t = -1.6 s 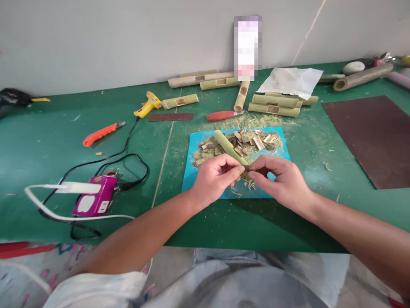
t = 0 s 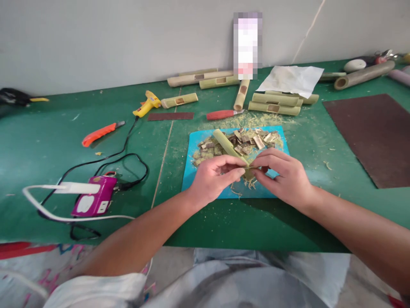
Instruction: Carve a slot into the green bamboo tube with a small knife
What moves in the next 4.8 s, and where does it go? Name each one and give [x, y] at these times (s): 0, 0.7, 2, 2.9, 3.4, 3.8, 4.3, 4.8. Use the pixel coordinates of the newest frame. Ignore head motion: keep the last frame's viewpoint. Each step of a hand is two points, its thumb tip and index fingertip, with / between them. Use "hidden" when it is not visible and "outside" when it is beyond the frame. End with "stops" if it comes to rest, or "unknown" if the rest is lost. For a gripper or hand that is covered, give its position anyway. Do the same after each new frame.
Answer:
left hand: [245, 171]/[245, 166] [224, 146]/[228, 144] [230, 153]/[234, 149] [229, 150]/[231, 148] [226, 148]/[230, 145] [233, 157]/[235, 154] stops
right hand: [255, 169]/[252, 170] [249, 177]/[259, 174] [250, 176]/[262, 179] stops

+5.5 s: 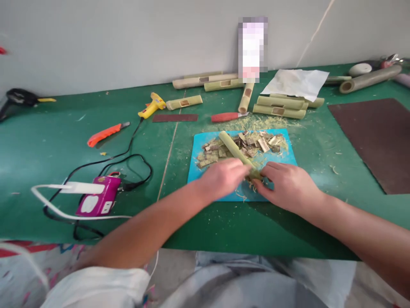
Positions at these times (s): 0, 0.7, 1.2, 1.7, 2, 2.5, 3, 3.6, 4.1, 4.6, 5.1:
left hand: [241, 161]/[244, 158] [241, 161]/[242, 157] [242, 162]/[244, 159] [238, 156]/[241, 151] [239, 156]/[243, 152] [244, 167]/[247, 163] [242, 164]/[246, 160] [241, 163]/[245, 160] [242, 164]/[245, 159] [247, 170]/[251, 167] [240, 165]/[244, 160]

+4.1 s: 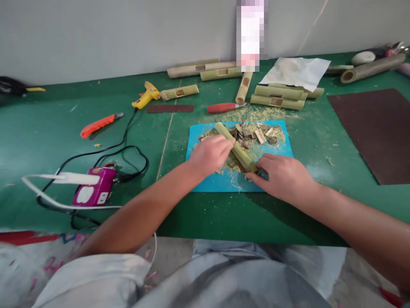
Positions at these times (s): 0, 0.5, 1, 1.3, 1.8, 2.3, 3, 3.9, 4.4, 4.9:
left hand: [238, 157]/[241, 153] [243, 164]/[247, 161] [236, 158]/[240, 154] [237, 158]/[240, 153] [237, 158]/[241, 153] [240, 162]/[244, 159] [234, 154]/[236, 150] [225, 143]/[228, 139] [229, 149]/[234, 145] [225, 142]/[228, 141]

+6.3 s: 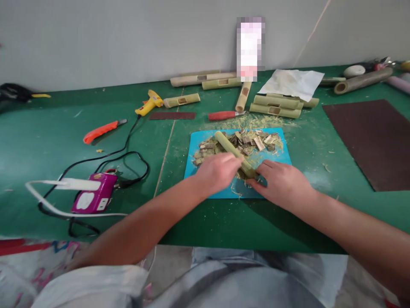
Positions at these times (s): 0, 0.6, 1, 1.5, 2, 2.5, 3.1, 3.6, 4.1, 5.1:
left hand: [234, 155]/[237, 152] [238, 165]/[241, 162] [234, 162]/[237, 159] [231, 158]/[234, 155] [240, 171]/[243, 168] [235, 163]/[238, 159] stops

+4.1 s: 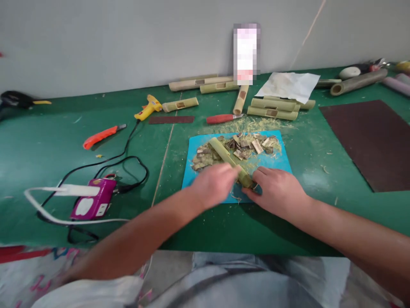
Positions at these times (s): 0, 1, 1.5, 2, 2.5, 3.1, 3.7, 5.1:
left hand: [231, 168]/[235, 164] [231, 166]/[234, 162] [228, 162]/[232, 158] [229, 162]/[231, 159] [227, 163]/[231, 159] [220, 149]/[223, 148] [220, 152]/[223, 151] [230, 168]/[234, 163]

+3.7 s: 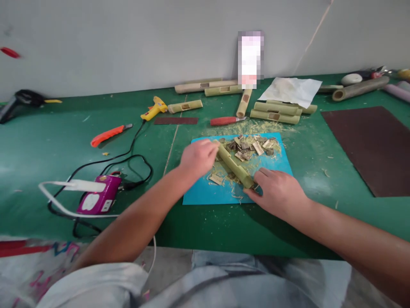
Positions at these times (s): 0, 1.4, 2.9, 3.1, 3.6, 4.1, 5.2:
left hand: [222, 155]/[225, 154] [232, 170]/[235, 166] [233, 169]/[236, 164] [231, 166]/[235, 161] [212, 149]/[216, 146] [209, 146]/[213, 144] [214, 152]/[218, 152]
right hand: [248, 188]/[257, 187] [249, 188]/[258, 188] [245, 187]/[256, 187] [247, 186]/[255, 186] [246, 181]/[257, 177] [245, 184]/[256, 182] [245, 187]/[255, 184]

